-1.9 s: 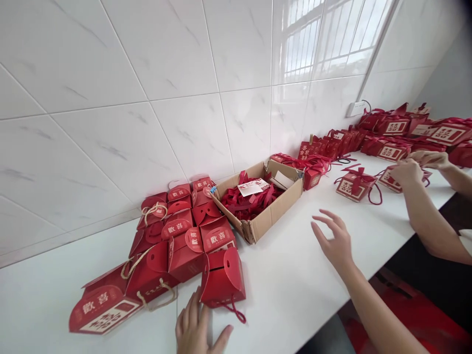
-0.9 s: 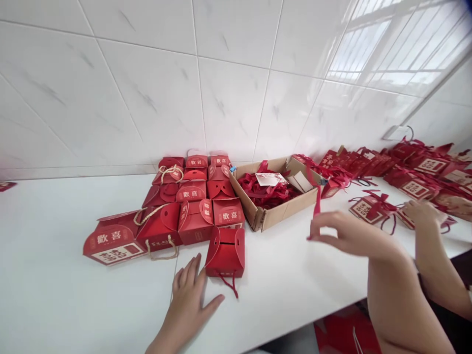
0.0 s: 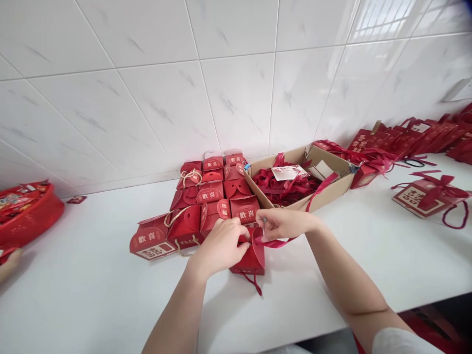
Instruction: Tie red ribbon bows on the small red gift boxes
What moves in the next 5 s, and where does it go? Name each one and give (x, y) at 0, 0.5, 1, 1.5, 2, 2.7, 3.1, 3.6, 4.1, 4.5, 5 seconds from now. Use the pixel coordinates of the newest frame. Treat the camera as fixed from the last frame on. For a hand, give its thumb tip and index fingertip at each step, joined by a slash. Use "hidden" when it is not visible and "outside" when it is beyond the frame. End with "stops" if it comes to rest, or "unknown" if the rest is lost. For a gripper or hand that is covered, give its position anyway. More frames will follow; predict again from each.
red satin ribbon: (281, 243) (278, 246) (269, 237) (257, 220) (249, 230) (238, 238) (238, 235) (237, 236) (238, 236) (239, 236) (217, 222)
left hand: (246, 241)/(249, 247) (249, 239)/(250, 246) (224, 213)/(227, 220) (224, 223)/(227, 231) (230, 245)/(226, 235) (227, 246)/(226, 238) (228, 246)/(222, 246) (229, 246)/(223, 247) (228, 241)/(220, 249) (222, 240)/(218, 246) (181, 210)/(183, 216)
right hand: (262, 244)/(266, 230) (260, 245)/(259, 234) (267, 256)/(261, 241) (265, 216)/(264, 227) (253, 222)/(257, 228) (244, 234)/(248, 241) (247, 232)/(251, 238) (245, 231)/(250, 241) (245, 232)/(248, 243) (247, 232)/(247, 237) (297, 252)/(295, 255)

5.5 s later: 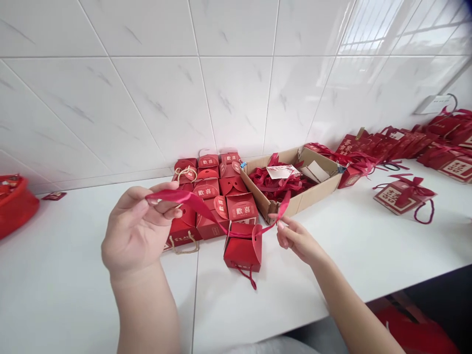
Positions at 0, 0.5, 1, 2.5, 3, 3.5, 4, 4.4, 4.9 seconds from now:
small red gift box with red cord handle: (243, 247) (241, 249) (244, 251) (253, 264) stops
red satin ribbon: (210, 213) (208, 218) (216, 221) (248, 204) (247, 203) (236, 215) stops
left hand: (149, 201)/(152, 195) (141, 199)/(142, 193) (172, 202)/(176, 204) (237, 174)/(237, 174) (247, 184)/(242, 182) (238, 182)/(233, 179) (236, 181)/(233, 178) (238, 176)/(235, 179) (240, 177)/(238, 180)
right hand: (277, 223)/(268, 219) (303, 203)/(295, 208) (305, 192)/(295, 196) (254, 192)/(246, 206) (254, 194)/(243, 207) (275, 190)/(264, 191) (278, 188)/(273, 188) (276, 187)/(272, 188) (275, 186)/(269, 182)

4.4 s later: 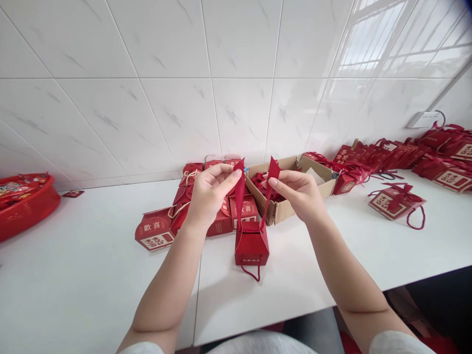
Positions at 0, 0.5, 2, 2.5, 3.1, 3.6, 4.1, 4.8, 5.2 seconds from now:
red satin ribbon: (240, 201) (240, 201) (258, 195) (256, 198) (250, 202) (249, 202) (254, 196) (252, 223) (251, 232)
left hand: (241, 172)/(239, 174) (242, 172)/(241, 175) (262, 181)/(253, 180) (246, 185)/(247, 211) (246, 206)/(255, 204) (252, 202)/(249, 198) (236, 197)/(237, 196) (204, 221)/(200, 221) (198, 246)/(196, 246)
right hand: (270, 181)/(267, 182) (269, 179)/(265, 176) (262, 175)/(257, 193) (264, 189)/(260, 201) (262, 199)/(258, 206) (258, 200)/(252, 202) (277, 188)/(265, 193) (301, 216)/(295, 225) (303, 233)/(304, 246)

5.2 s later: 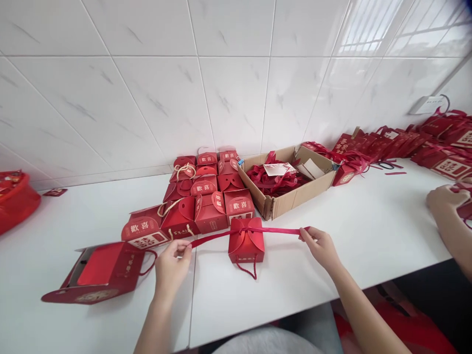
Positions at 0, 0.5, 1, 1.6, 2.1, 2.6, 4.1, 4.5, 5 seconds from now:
small red gift box with red cord handle: (246, 241) (246, 241) (250, 242) (250, 242) (260, 248) stops
red satin ribbon: (247, 229) (247, 234) (249, 233) (256, 235) (267, 229) (258, 232) (266, 224) (262, 226) (260, 230)
left hand: (190, 246)/(189, 246) (183, 251)/(185, 250) (195, 250)/(204, 241) (242, 232)/(236, 233) (267, 229)/(263, 229) (244, 225)/(240, 222) (261, 216)/(263, 214) (257, 230)/(255, 232) (256, 232)/(255, 232)
right hand: (301, 229)/(303, 243) (310, 237)/(312, 250) (303, 237)/(301, 230) (277, 233)/(280, 244) (272, 235)/(266, 226) (262, 234)/(257, 234) (260, 233)/(265, 246) (261, 232)/(267, 225) (259, 235)/(256, 233)

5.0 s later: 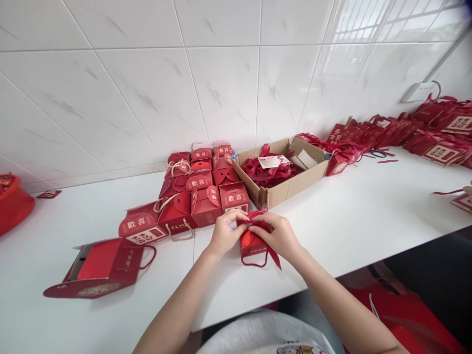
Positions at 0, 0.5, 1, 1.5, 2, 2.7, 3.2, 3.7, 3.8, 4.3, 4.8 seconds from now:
red satin ribbon: (254, 220) (252, 226) (253, 226) (252, 229) (254, 228) (249, 232) (247, 237) (252, 238) (252, 238) (252, 237) (255, 234)
left hand: (250, 222)/(250, 222) (248, 221)/(252, 226) (253, 230)/(252, 228) (247, 225)/(251, 226) (247, 227)/(252, 229) (242, 227)/(246, 226) (245, 229)/(247, 229) (250, 224)/(244, 226) (250, 224)/(244, 226) (251, 224)/(243, 230) (256, 230)/(242, 234)
right hand: (253, 225)/(251, 223) (254, 224)/(252, 232) (255, 225)/(250, 229) (271, 235)/(264, 224) (260, 224)/(257, 216) (259, 230)/(250, 233) (263, 230)/(247, 233) (270, 234)/(248, 243) (270, 234)/(248, 243) (269, 234)/(248, 243) (264, 231)/(261, 231)

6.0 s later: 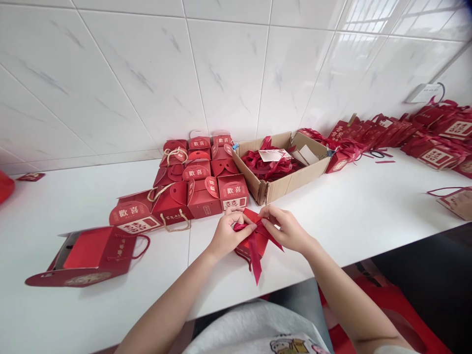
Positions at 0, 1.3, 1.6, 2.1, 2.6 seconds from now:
right hand: (266, 222)/(261, 221) (264, 220)/(268, 222) (265, 216)/(272, 226) (267, 214)/(273, 224) (268, 213)/(274, 222)

